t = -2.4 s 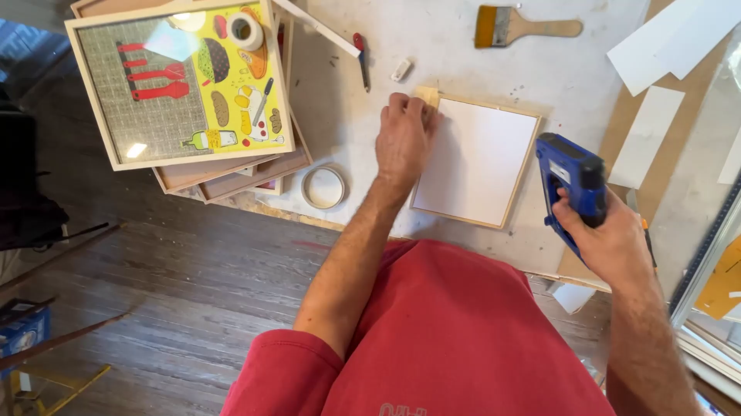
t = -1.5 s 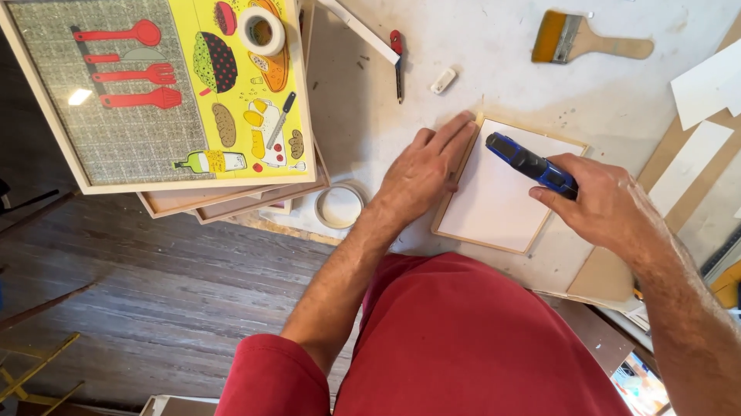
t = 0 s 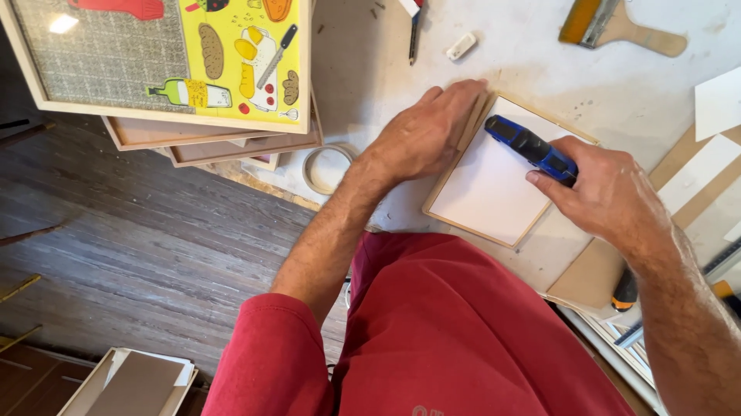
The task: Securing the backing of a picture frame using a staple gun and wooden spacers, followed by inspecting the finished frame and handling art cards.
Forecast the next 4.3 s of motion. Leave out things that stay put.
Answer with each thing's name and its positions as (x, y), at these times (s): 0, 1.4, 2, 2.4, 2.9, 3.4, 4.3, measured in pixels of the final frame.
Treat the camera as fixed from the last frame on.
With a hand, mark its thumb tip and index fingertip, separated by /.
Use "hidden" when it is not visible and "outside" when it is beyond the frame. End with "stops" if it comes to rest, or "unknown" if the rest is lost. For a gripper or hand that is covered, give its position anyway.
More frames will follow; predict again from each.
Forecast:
blue staple gun: (531, 149) (523, 155) (534, 139) (529, 144) (519, 144) (530, 157) (587, 247)
small wooden spacer block: (472, 119) (481, 106) (482, 105) (483, 104) (480, 100) (486, 106) (462, 100)
left hand: (437, 138)/(482, 84) (484, 136)/(465, 127) (485, 140)/(469, 121) (488, 135)/(467, 120) (480, 130)/(470, 122) (489, 131)/(471, 123) (447, 125)/(480, 108)
right hand: (532, 176)/(547, 157) (526, 182)/(541, 170) (527, 162)/(555, 142) (521, 167)/(551, 160) (516, 168)/(551, 168) (526, 184)/(549, 172) (586, 265)/(592, 274)

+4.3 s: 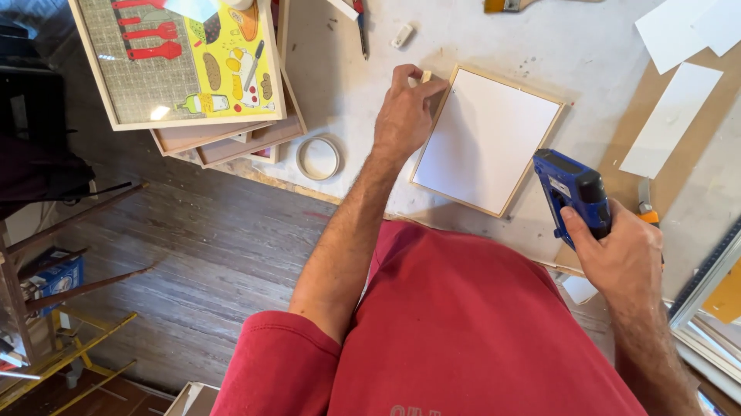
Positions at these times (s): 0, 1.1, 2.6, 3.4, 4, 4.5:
blue staple gun: (571, 194) (466, 188) (431, 203) (515, 216) (463, 189) (452, 182)
small wooden spacer block: (425, 81) (417, 152) hidden (399, 168) (418, 146) (419, 147)
left hand: (417, 105)/(444, 86) (426, 177)/(414, 163) (377, 129)/(398, 165) (378, 113)/(377, 88) (423, 170)/(418, 151) (424, 171)/(421, 154)
right hand: (569, 210)/(586, 223) (472, 209)/(485, 194) (419, 195)/(439, 229) (517, 215)/(510, 231) (467, 210)/(483, 208) (461, 201)/(477, 201)

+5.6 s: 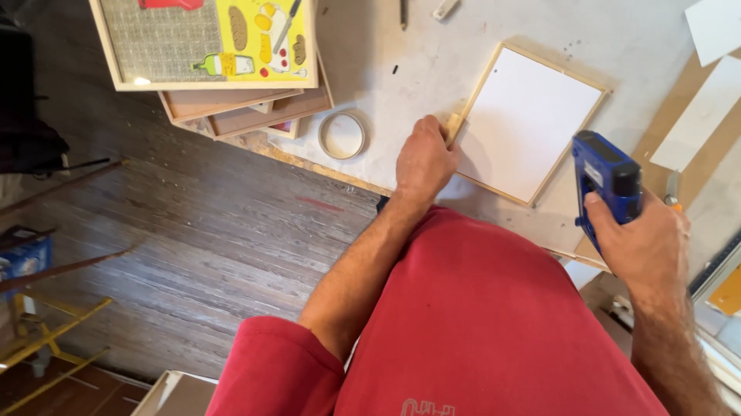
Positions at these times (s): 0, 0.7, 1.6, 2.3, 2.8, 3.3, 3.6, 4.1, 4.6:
blue staple gun: (604, 185) (600, 216) (617, 257) (544, 228) (568, 221) (582, 147) (628, 165) (587, 187) (587, 144)
small wooden spacer block: (453, 127) (406, 116) (406, 116) (406, 116) (406, 116) (406, 116) (406, 116) (430, 88) (458, 72)
wooden picture frame with white backing: (528, 122) (528, 122) (495, 143) (504, 150) (500, 157) (494, 133) (492, 124) stops
left hand: (450, 146)/(441, 141) (437, 154)/(435, 130) (546, 146)/(567, 128) (542, 106)/(552, 32) (478, 117)/(432, 133) (439, 119)/(422, 140) (405, 140)/(381, 119) (428, 112)/(417, 92) (462, 102)/(449, 70)
right hand: (592, 197)/(609, 202) (596, 202)/(596, 211) (618, 249)/(613, 249) (580, 224)/(538, 224) (609, 213)/(569, 215) (612, 128)/(583, 139) (656, 141)/(618, 153) (587, 174)/(576, 184) (578, 142)/(568, 152)

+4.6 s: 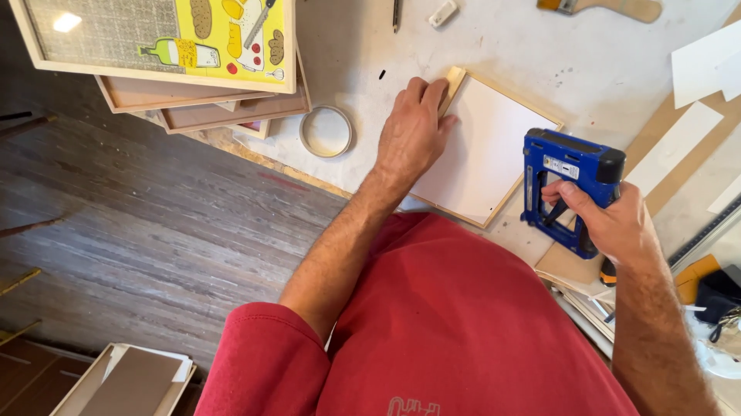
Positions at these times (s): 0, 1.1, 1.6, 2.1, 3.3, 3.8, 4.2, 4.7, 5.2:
blue staple gun: (570, 185) (488, 121) (483, 118) (572, 214) (452, 195) (444, 191) (440, 189) (543, 235) (515, 202)
small wooden spacer block: (450, 88) (453, 84) (452, 83) (448, 76) (412, 156) (417, 156) (413, 153) (466, 91) (536, 98)
left hand: (452, 121)/(442, 85) (455, 105)/(447, 97) (448, 102)/(443, 104) (447, 93)/(436, 85) (418, 180)/(404, 173) (412, 173)/(404, 174) (395, 178)/(402, 174) (451, 101)/(447, 99) (523, 108)/(523, 93)
right hand: (563, 183)/(551, 188) (490, 144)/(522, 144) (485, 137)/(526, 141) (564, 224)/(576, 227) (455, 215)/(477, 211) (450, 215)/(477, 209) (442, 211)/(474, 203) (536, 252)/(549, 261) (507, 212)/(508, 224)

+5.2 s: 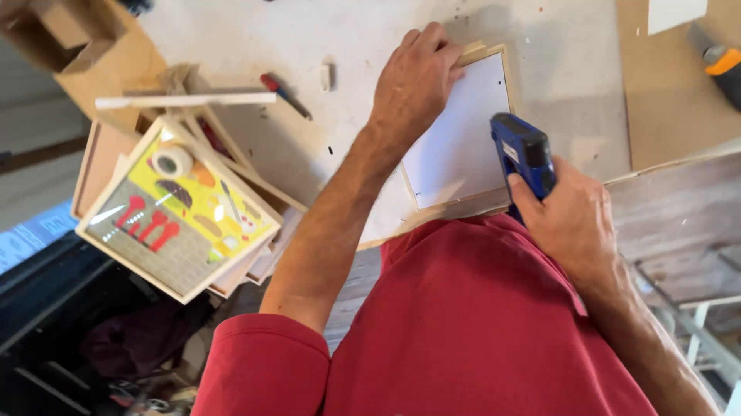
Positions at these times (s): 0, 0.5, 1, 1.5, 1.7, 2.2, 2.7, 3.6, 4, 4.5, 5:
blue staple gun: (521, 159) (493, 117) (486, 123) (484, 121) (483, 120) (424, 135) (416, 135) (549, 180) (602, 180) (570, 149) (485, 154)
small wooden spacer block: (469, 51) (468, 55) (465, 53) (465, 51) (464, 50) (403, 76) (402, 74) (414, 72) (437, 140) (462, 216) (449, 200)
left hand: (463, 71)/(452, 59) (458, 87)/(451, 68) (449, 65)/(450, 68) (444, 64)/(447, 70) (440, 68)/(445, 70) (395, 105)/(392, 82) (381, 85)/(387, 92) (385, 77)/(398, 73) (379, 192)/(378, 195) (456, 226)/(450, 218) (433, 200)/(425, 202)
right hand: (516, 179)/(536, 180) (484, 138)/(509, 146) (473, 128)/(500, 141) (472, 123)/(493, 150) (470, 128)/(499, 141) (417, 158)/(442, 165) (407, 149)/(432, 163) (542, 182)/(541, 189) (593, 184)/(595, 186) (584, 174)/(615, 151) (513, 158)/(506, 140)

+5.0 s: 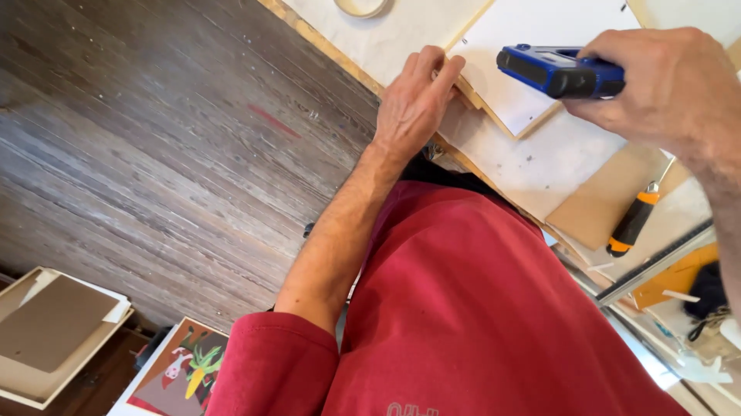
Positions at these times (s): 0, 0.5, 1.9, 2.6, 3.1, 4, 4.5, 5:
blue staple gun: (560, 72) (509, 58) (568, 48) (553, 95) (552, 94) (635, 149) (624, 143) (686, 95)
small wooden spacer block: (465, 90) (465, 88) (475, 91) (507, 117) (503, 119) (509, 116) (516, 58) (596, 46)
left hand: (447, 78)/(454, 64) (454, 77)/(457, 50) (463, 74)/(459, 72) (487, 98)/(496, 97) (486, 105)/(492, 99) (483, 104)/(499, 103) (504, 53)/(509, 46) (588, 19)/(586, 19)
right hand: (577, 96)/(590, 76) (536, 72)/(546, 50) (598, 64)/(600, 34) (571, 112)/(580, 80) (571, 104)/(582, 84) (639, 133)/(617, 142) (648, 120)/(668, 134) (573, 44)/(605, 42)

